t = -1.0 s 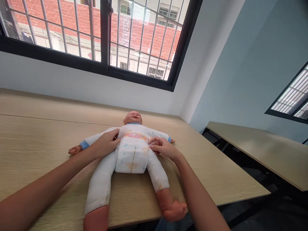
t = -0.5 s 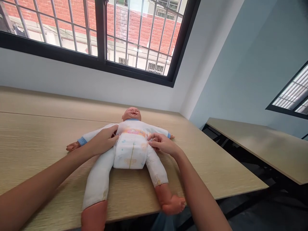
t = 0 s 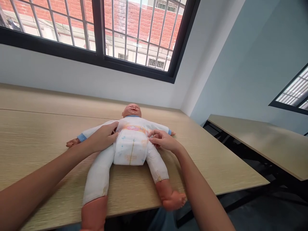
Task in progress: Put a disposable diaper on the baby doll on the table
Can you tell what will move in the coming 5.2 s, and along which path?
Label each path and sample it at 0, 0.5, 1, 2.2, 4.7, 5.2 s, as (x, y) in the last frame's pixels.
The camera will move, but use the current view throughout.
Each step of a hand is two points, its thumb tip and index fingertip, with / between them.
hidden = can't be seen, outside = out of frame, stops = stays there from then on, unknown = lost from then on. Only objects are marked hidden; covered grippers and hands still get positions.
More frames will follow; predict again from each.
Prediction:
white printed disposable diaper: (131, 146) (131, 146) (131, 145) (132, 145) (141, 147) (140, 148)
right hand: (149, 139)/(149, 139) (150, 140)/(152, 142) (150, 141)/(153, 143) (149, 138)/(152, 140) (132, 118)/(131, 118) (133, 118)/(132, 116)

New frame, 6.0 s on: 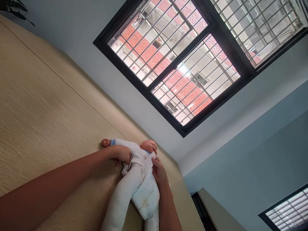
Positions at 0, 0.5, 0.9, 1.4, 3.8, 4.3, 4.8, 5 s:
baby doll in white outfit: (142, 164) (142, 164) (141, 165) (141, 165) (150, 167) stops
white printed disposable diaper: (146, 194) (147, 193) (146, 194) (146, 193) (142, 194) (138, 191) (138, 190) (140, 190)
left hand: (128, 162)/(128, 161) (131, 162)/(128, 164) (128, 162)/(125, 163) (126, 166)/(127, 163) (145, 179)/(150, 169) (146, 175)/(146, 165) (146, 169)/(141, 167) (148, 169)/(142, 169)

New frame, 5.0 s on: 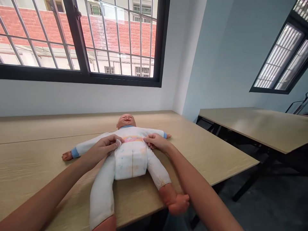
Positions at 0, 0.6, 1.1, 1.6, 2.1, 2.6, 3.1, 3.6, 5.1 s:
left hand: (122, 142)/(121, 145) (124, 140)/(123, 139) (121, 140)/(122, 141) (121, 142)/(123, 142) (121, 141)/(123, 142) (121, 141)/(122, 142) (121, 141)/(122, 142) (120, 141)/(122, 142) (119, 149)/(117, 152)
right hand: (143, 139)/(148, 143) (141, 139)/(148, 143) (142, 138)/(150, 144) (142, 141)/(150, 146) (143, 140)/(150, 146) (142, 139)/(150, 146) (143, 139)/(150, 145) (143, 140)/(151, 145) (145, 147)/(149, 151)

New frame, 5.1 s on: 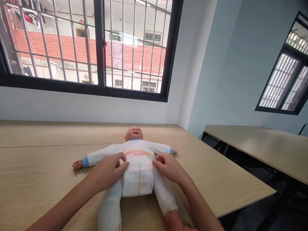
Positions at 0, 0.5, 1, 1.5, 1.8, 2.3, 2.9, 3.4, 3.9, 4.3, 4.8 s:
baby doll in white outfit: (136, 152) (132, 148) stops
white printed disposable diaper: (139, 174) (133, 166) (132, 161) stops
left hand: (128, 162)/(126, 165) (127, 157)/(124, 154) unknown
right hand: (153, 162)/(157, 167) (140, 166)/(142, 157) (140, 153)/(140, 153) (146, 149)/(146, 149) (148, 155)/(148, 157) (147, 154)/(148, 154) (147, 150)/(146, 150) (145, 154)/(142, 154) (148, 152)/(150, 153) (148, 154)/(151, 157) (148, 154)/(150, 158)

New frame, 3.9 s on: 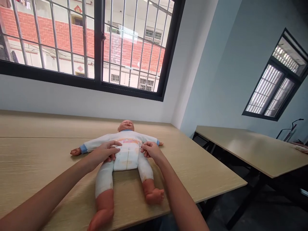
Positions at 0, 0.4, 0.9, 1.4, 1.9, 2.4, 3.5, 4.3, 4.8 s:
right hand: (142, 147)/(143, 148) (141, 149)/(144, 152) (141, 149)/(143, 153) (141, 149)/(144, 153) (141, 149)/(144, 153) stops

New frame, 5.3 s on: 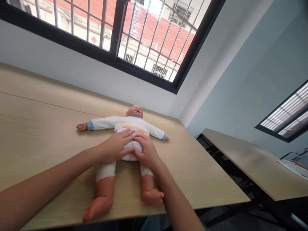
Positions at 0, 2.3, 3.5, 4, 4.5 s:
white printed disposable diaper: (131, 144) (126, 142) (130, 143) (127, 174) (129, 176)
left hand: (134, 142)/(138, 131) (122, 128)/(116, 134) (135, 130)/(129, 123) (116, 204)/(122, 203) (132, 154)/(132, 154)
right hand: (135, 146)/(132, 139) (158, 140)/(160, 142) (150, 130)/(152, 136) (150, 134)/(151, 137) (128, 187)/(133, 165)

